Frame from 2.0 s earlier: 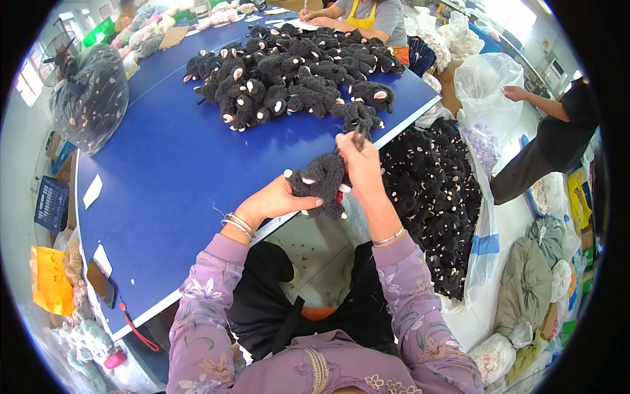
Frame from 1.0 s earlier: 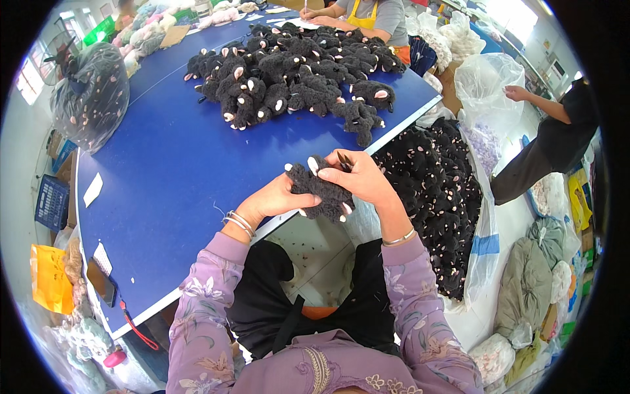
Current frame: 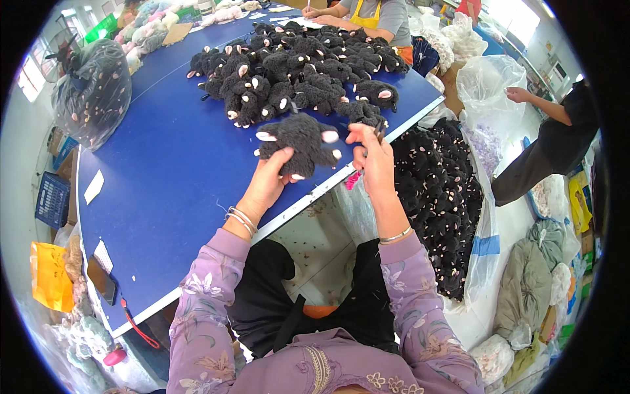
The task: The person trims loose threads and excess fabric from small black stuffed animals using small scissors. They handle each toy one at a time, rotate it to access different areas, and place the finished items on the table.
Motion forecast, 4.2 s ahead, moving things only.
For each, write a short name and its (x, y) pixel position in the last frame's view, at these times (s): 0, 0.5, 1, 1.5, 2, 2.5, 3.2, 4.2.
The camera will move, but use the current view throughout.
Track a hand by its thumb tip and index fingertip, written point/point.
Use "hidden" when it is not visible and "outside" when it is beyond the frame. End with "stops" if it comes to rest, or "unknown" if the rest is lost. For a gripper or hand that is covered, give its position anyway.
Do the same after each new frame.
small thread scissors with pink cord: (380, 131) (349, 149) (358, 147) (357, 148) (360, 147) (364, 141) (332, 165) (328, 165)
black stuffed animal: (299, 144) (300, 145) (309, 149) (311, 150) (314, 148) (305, 134) (288, 143) (292, 148)
left hand: (291, 149)/(298, 140) (299, 154)/(305, 146) (298, 153)/(299, 162) (297, 152)/(298, 162) (297, 153)/(298, 157) (285, 141)/(293, 148) (289, 145)/(297, 147) (301, 155)/(301, 143)
right hand: (368, 129)/(353, 128) (329, 148)/(326, 147) (340, 143)/(335, 147) (339, 145)/(334, 146) (342, 143)/(338, 144) (351, 135)/(342, 140) (316, 165)/(320, 153) (313, 170)/(324, 166)

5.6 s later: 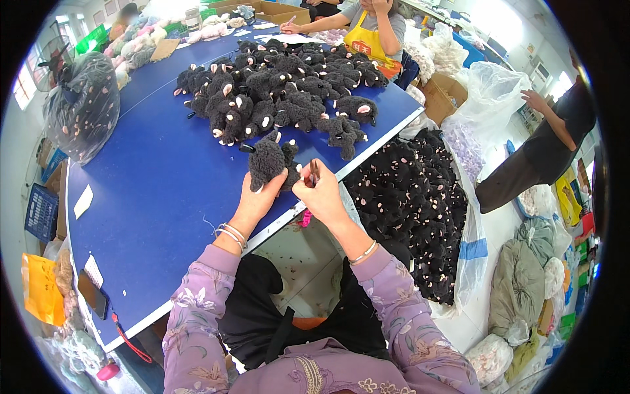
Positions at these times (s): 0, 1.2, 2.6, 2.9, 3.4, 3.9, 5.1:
small thread scissors with pink cord: (313, 174) (325, 173) (345, 166) (326, 176) (332, 168) (322, 172) (330, 163)
black stuffed animal: (271, 162) (287, 166) hidden hidden hidden hidden hidden
black stuffed animal: (343, 133) (343, 133) (308, 177) (304, 183) (307, 178) stops
left hand: (286, 173)/(282, 178) (270, 158)/(273, 168) (296, 179)/(296, 161) (295, 179)/(291, 171) (302, 186)/(293, 174) stops
right hand: (297, 182)/(306, 180) (309, 178)/(306, 176) (331, 164)/(332, 161) (314, 179)/(315, 166) (317, 169)/(317, 162) (312, 173)/(313, 170) (315, 170)/(315, 173)

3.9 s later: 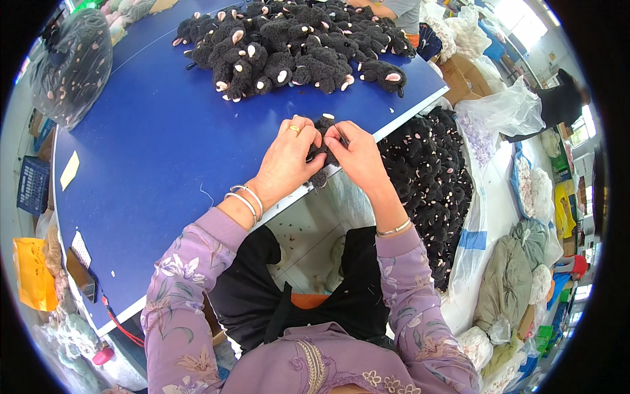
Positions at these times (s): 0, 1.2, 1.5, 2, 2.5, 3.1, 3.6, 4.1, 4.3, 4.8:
small thread scissors with pink cord: (344, 141) (354, 133) (366, 127) (336, 147) (336, 148) (355, 127) (353, 142) (351, 140) (370, 121) (332, 146)
left hand: (318, 157)/(314, 143) (319, 155)/(313, 142) (320, 151)/(310, 140) (317, 150)/(307, 141) (317, 151)/(308, 142) (318, 149)/(305, 141) (312, 143)/(303, 137) (321, 152)/(316, 138) (317, 151)/(312, 140) (313, 146)/(308, 138)
right hand: (332, 141)/(333, 138) (336, 138)/(335, 142) (352, 123)/(346, 135) (335, 151)/(346, 160) (334, 148)/(347, 161) (349, 128)/(351, 144) (339, 149)/(351, 154) (338, 138)/(336, 144) (354, 128)/(347, 132) (336, 149)/(346, 157)

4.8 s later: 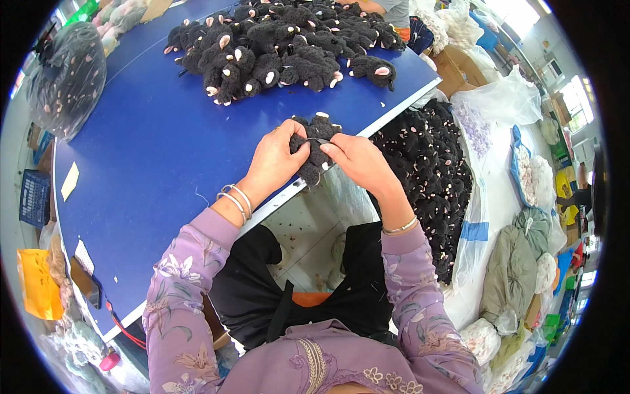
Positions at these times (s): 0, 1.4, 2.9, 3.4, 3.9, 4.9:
small thread scissors with pink cord: (323, 143) (352, 132) (349, 131) (358, 123) (348, 123) (340, 132)
black stuffed animal: (315, 145) (306, 129) (307, 137) (315, 124) (288, 112) (281, 116)
left hand: (304, 144)/(299, 137) (288, 120)/(297, 124) (291, 122)/(296, 122) (309, 140)/(305, 125) (289, 122)/(297, 124) (285, 122)/(283, 112)
right hand: (327, 146)/(338, 154) (336, 138)/(337, 145) (332, 137)/(335, 145) (342, 126)/(340, 130) (335, 125)/(333, 126) (320, 139)/(321, 145)

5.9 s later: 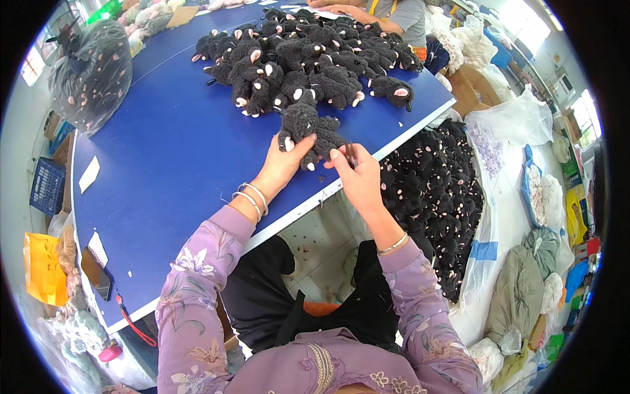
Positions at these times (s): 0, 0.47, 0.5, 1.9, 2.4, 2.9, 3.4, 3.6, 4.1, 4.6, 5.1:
small thread scissors with pink cord: (350, 157) (361, 147) (359, 148) (385, 143) (453, 136) (362, 149) (361, 143) (364, 137) (381, 137) (374, 148) (359, 155)
black stuffed animal: (309, 133) (314, 134) (313, 134) (333, 171) (532, 144) hidden hidden hidden hidden hidden hidden
black stuffed animal: (292, 88) (292, 88) (292, 88) (292, 88) (292, 88) (334, 127) (330, 136) (333, 135) (345, 159) (311, 164) (315, 160)
black stuffed animal: (262, 92) (262, 92) (262, 92) (262, 92) (266, 83) (306, 117) (254, 118) (278, 126) (274, 131) stops
black stuffed animal: (337, 87) (337, 87) (337, 87) (337, 87) (337, 87) (365, 99) (373, 106) stops
left hand: (315, 138)/(315, 132) (321, 144)/(322, 138) (320, 143)/(322, 138) (323, 140)/(327, 150) (277, 80)/(254, 60) (308, 127)/(298, 93) (256, 124)/(234, 102) (274, 139)/(261, 116) (325, 181)/(316, 142) (309, 158)/(317, 149) (321, 170)/(322, 146)
right hand: (333, 153)/(337, 155) (342, 153)/(343, 157) (341, 154)/(343, 157) (365, 145)/(363, 139) (467, 140)/(444, 129) (350, 153)/(351, 146) (346, 144)/(354, 138) (350, 140)/(351, 136) (369, 142)/(365, 141) (357, 154)/(345, 157) (336, 163)/(336, 157)

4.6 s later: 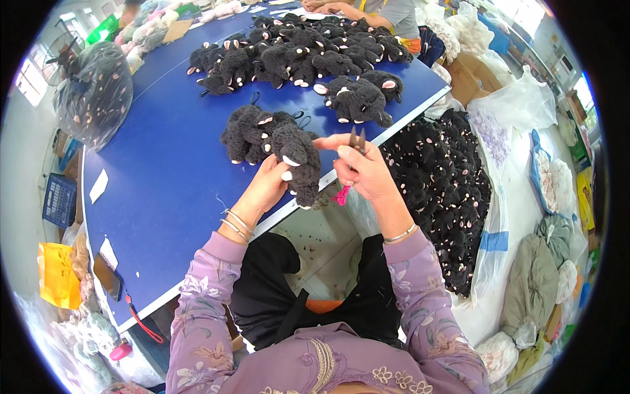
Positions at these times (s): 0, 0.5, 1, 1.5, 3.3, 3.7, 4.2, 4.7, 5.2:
small thread scissors with pink cord: (356, 142) (345, 150) (353, 148) (360, 135) (311, 174) (315, 174) (320, 171) (350, 151) (340, 164)
black stuffed animal: (297, 163) (300, 158) (327, 167) (330, 168) (282, 133) (285, 135) (270, 136) (270, 133) (280, 134)
left hand: (296, 157)/(306, 147) (306, 167)/(308, 144) (321, 179)/(314, 156) (324, 186)/(324, 178) (288, 141)/(292, 145) (304, 147)/(304, 152) (287, 139)/(289, 142) (275, 134)/(284, 132) (288, 139)/(293, 139)
right hand: (340, 148)/(329, 153) (322, 159)/(323, 154) (334, 157)/(333, 145) (349, 133)/(341, 144) (303, 173)/(305, 159) (308, 174)/(315, 161) (307, 170)/(319, 166) (329, 151)/(331, 149) (318, 164)/(319, 157)

